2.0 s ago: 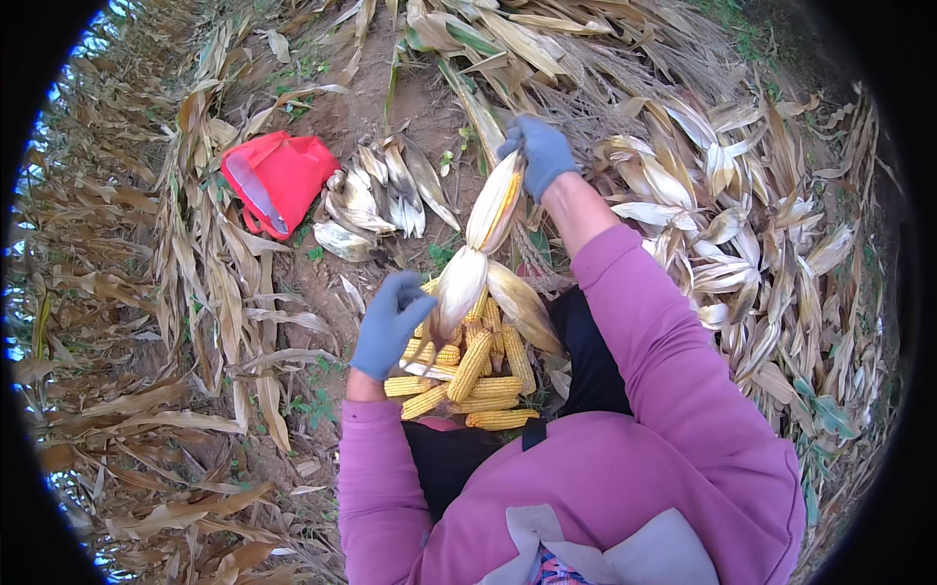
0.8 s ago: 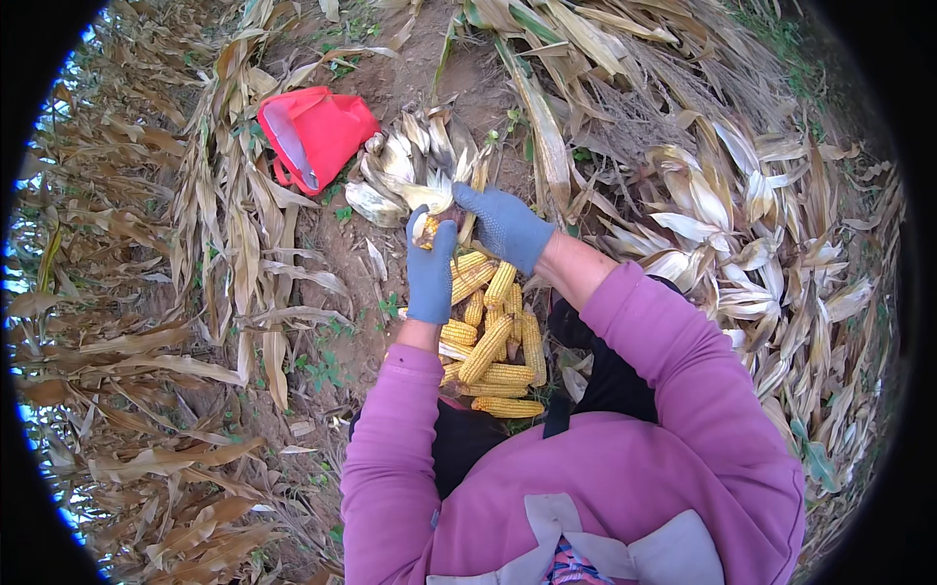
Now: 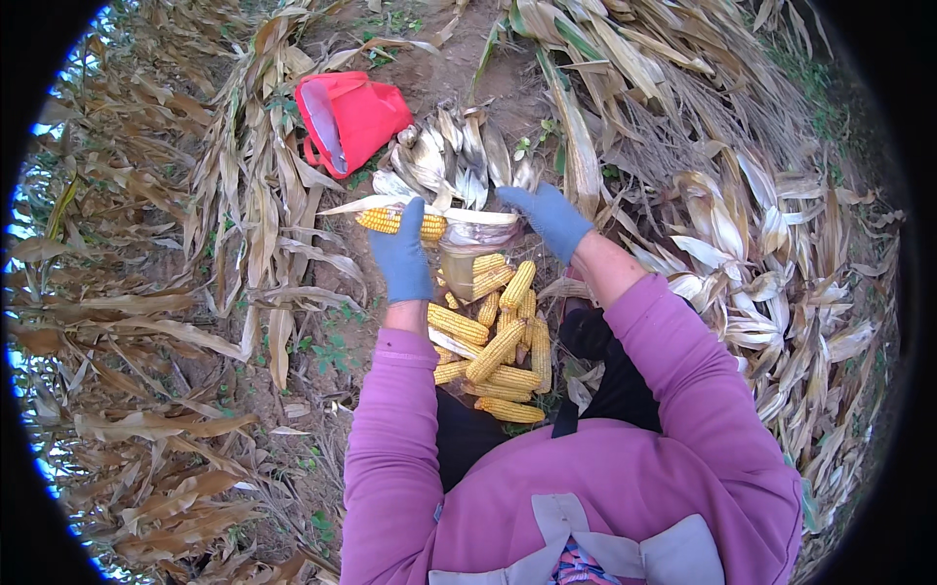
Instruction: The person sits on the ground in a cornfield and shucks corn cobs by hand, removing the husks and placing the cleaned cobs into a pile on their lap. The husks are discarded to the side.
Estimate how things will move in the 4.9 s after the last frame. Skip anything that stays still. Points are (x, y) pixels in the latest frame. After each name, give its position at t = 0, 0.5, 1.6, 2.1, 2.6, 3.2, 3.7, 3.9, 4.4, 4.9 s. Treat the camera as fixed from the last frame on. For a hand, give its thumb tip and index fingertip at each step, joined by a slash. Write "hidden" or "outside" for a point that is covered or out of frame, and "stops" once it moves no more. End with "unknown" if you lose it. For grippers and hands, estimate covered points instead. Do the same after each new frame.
ear of corn: (403, 222) (469, 214) (516, 240) (380, 236) (464, 247) (514, 247) (478, 321) (461, 309) stops
bunch of corn husks: (480, 234) (515, 281) (442, 333) (482, 348) (768, 201) stops
left hand: (415, 202)/(401, 195) (480, 219)/(456, 203) (478, 248)/(473, 218) (328, 217)/(349, 217) (460, 225)/(463, 218) (527, 272)/(502, 242) (472, 311)/(456, 274) (446, 232)/(440, 232) (406, 183)/(416, 184) (442, 216)/(450, 229)
right hand: (501, 190)/(502, 194) (478, 214)/(476, 170) (455, 275)/(459, 247) (483, 285)/(482, 267) (643, 169)/(640, 163) (503, 210)/(501, 229) (557, 179)/(564, 164) (517, 235)/(520, 218) (498, 239)/(502, 230) (575, 158)/(579, 130)

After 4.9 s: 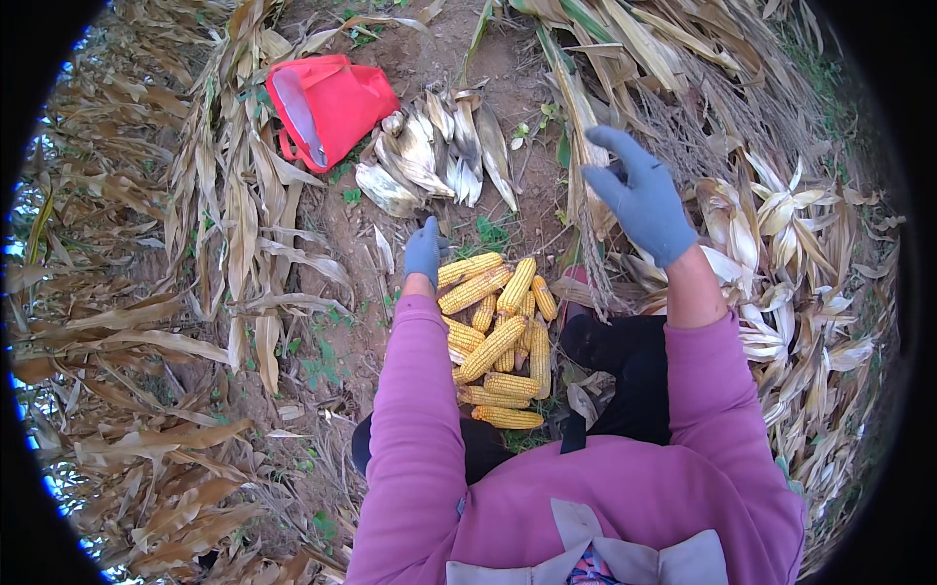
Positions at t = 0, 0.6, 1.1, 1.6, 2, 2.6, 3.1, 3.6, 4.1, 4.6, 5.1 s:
ear of corn: (466, 140) (467, 138) (497, 171) (548, 221) (491, 281) (519, 279) (473, 294) (447, 306) (389, 336) (385, 273) (495, 284)
bunch of corn husks: hidden hidden hidden hidden hidden hidden hidden (508, 240) (459, 320) (432, 325) (453, 308)
left hand: (432, 217)/(441, 230) (432, 179)/(441, 191) (469, 268)/(490, 294) (524, 325)/(500, 287) (514, 304)/(491, 269) (522, 302)/(485, 278) (481, 273)/(467, 250) (395, 274)/(475, 230) (338, 256)/(371, 231) (396, 229)/(360, 209) (503, 298)/(484, 243)
right hand: (594, 171)/(599, 134) (574, 192)/(572, 167) (543, 177)/(538, 178) (544, 162)/(540, 150) (472, 257)/(481, 209) (509, 199)/(499, 194) (509, 194)/(486, 211) (500, 207)/(498, 230) (453, 399)/(487, 402) (458, 369)/(446, 352) (490, 241)/(489, 231)

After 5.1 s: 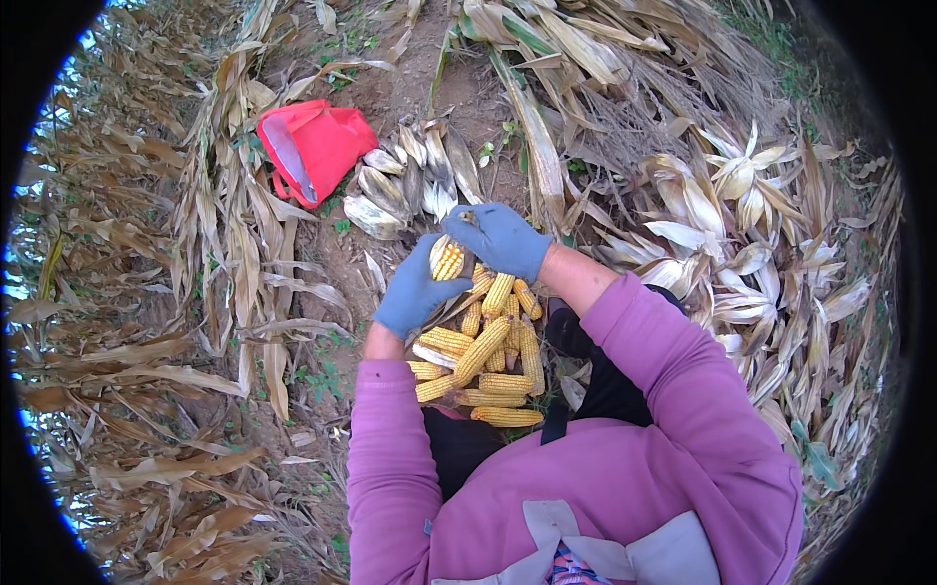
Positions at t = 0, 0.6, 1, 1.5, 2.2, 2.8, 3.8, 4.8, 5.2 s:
ear of corn: (447, 259) (452, 263) (419, 240) (335, 272) (322, 268) (370, 254) (369, 279) (445, 275) (466, 307)
bunch of corn husks: (437, 292) (453, 265) (467, 242) (454, 273) (523, 148) (443, 158) (452, 147) stops
corn stem stub with husk leaves: hidden hidden hidden hidden (423, 240) (476, 256) (443, 312) (537, 179) (593, 165)
left hand: (468, 283)/(448, 240) (476, 300)/(453, 237) (398, 255)/(424, 217) (287, 255)/(316, 246) (271, 265)/(291, 249) (324, 244)/(343, 233) (307, 247)/(346, 238) (468, 285)/(439, 256) (443, 288)/(424, 271)
right hand: (446, 231)/(450, 229) (457, 212)/(458, 230) (460, 191)/(457, 228) (478, 355)/(489, 343) (635, 102)/(615, 112) (480, 180)/(475, 157) (434, 320)/(429, 300) (535, 124)/(541, 124) (603, 112)/(610, 110)

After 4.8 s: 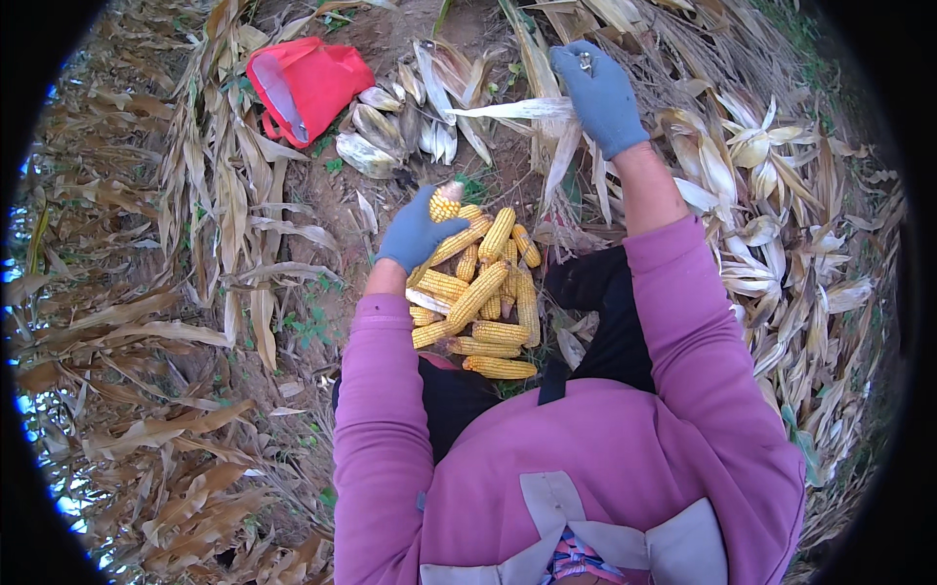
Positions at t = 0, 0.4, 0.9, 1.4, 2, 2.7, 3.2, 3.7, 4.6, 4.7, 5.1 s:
ear of corn: (441, 215) (461, 247) stops
ear of corn: (366, 156) (366, 156) (366, 156) (366, 156) (366, 156) (368, 154) (313, 164) (346, 174) (442, 160) (441, 162) (414, 153)
corn stem stub with husk leaves: (549, 113) (609, 106) hidden hidden hidden hidden hidden hidden hidden hidden hidden
left hand: (466, 224)/(436, 192) (438, 228)/(418, 209) (402, 223)/(396, 225) (422, 260)/(418, 258) (297, 257)/(288, 258) (400, 174)/(406, 182) (332, 166)/(328, 167) (371, 175)/(364, 173) (454, 193)/(406, 162) (450, 191)/(401, 161) (440, 177)/(392, 149)
right hand: (551, 53)/(555, 57) (625, 51)/(631, 52) (650, 140)/(649, 114) (546, 232)/(535, 210) (491, 222)/(471, 195) (494, 198)/(474, 175) (427, 193)/(416, 168) (371, 196)/(367, 166) (454, 88)/(438, 98) (451, 89)/(436, 101) (457, 77)/(434, 95)

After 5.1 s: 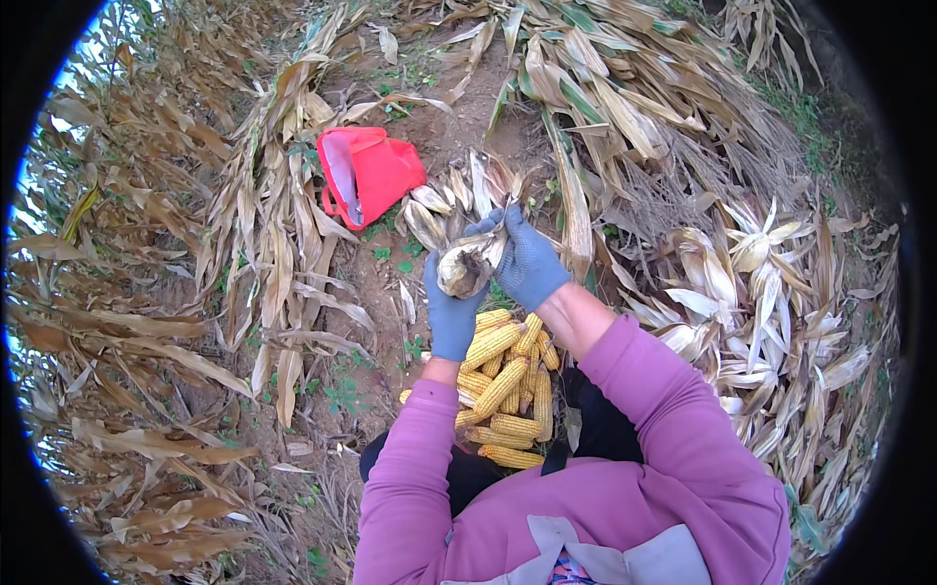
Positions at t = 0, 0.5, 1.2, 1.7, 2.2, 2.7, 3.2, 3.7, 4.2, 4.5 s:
ear of corn: (470, 263) (476, 266) (484, 283) (452, 312) (360, 290) (418, 280) (444, 265) (444, 261) (449, 282) (454, 295)
bunch of corn husks: hidden hidden hidden hidden (460, 297) (553, 299) (574, 275) (576, 277) (553, 346) (549, 349)
left hand: (486, 284)/(447, 254) (504, 292)/(482, 273) (489, 284)/(489, 268) (391, 257)/(415, 256) (292, 279)/(321, 266) (354, 251)/(383, 238) (373, 238)/(407, 227) (377, 240)/(400, 232) (389, 248)/(399, 235) (390, 241)/(433, 239)
right hand: (511, 204)/(492, 217) (473, 231)/(481, 216) (504, 207)/(491, 209) (450, 275)/(442, 282) (487, 296)/(494, 288) (464, 321)/(466, 269) (491, 296)/(495, 254) (492, 292)/(499, 248) (491, 338)/(475, 287) (504, 356)/(472, 313)

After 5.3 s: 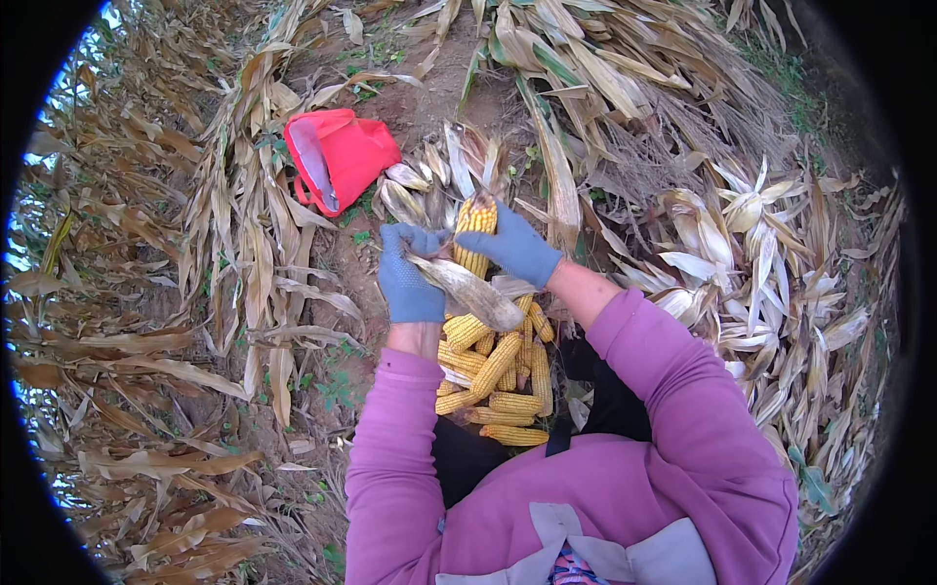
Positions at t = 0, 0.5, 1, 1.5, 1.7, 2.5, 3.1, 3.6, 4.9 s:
ear of corn: (474, 235) (576, 161) (453, 211) (459, 213) (484, 233) (482, 282) (483, 305) (472, 270) hidden
ear of corn: (404, 205) (404, 205) (404, 205) (404, 205) (404, 205) (404, 205) (404, 205) (404, 205) (482, 292)
bunch of corn husks: (476, 292) (505, 229) (593, 223) (480, 316) (509, 334) (812, 224) hidden hidden (756, 167)
pale husk leaf: hidden hidden hidden hidden hidden (521, 290) (504, 274) (492, 244) hidden
left hand: (385, 224)/(411, 233) (431, 228)/(403, 220) (468, 231)/(458, 207) (445, 240)/(434, 201) (478, 257)/(454, 215) (477, 302)/(462, 277) (485, 315)/(475, 297) (426, 253)/(427, 261) (480, 296)/(448, 251)
right hand: (465, 235)/(472, 206) (561, 140)/(579, 124) (462, 273)/(460, 187) (457, 290)/(448, 257) (451, 294)/(452, 270) (756, 117)/(773, 98) (540, 287)/(536, 271) (533, 279)/(521, 256) (496, 264)/(490, 238)

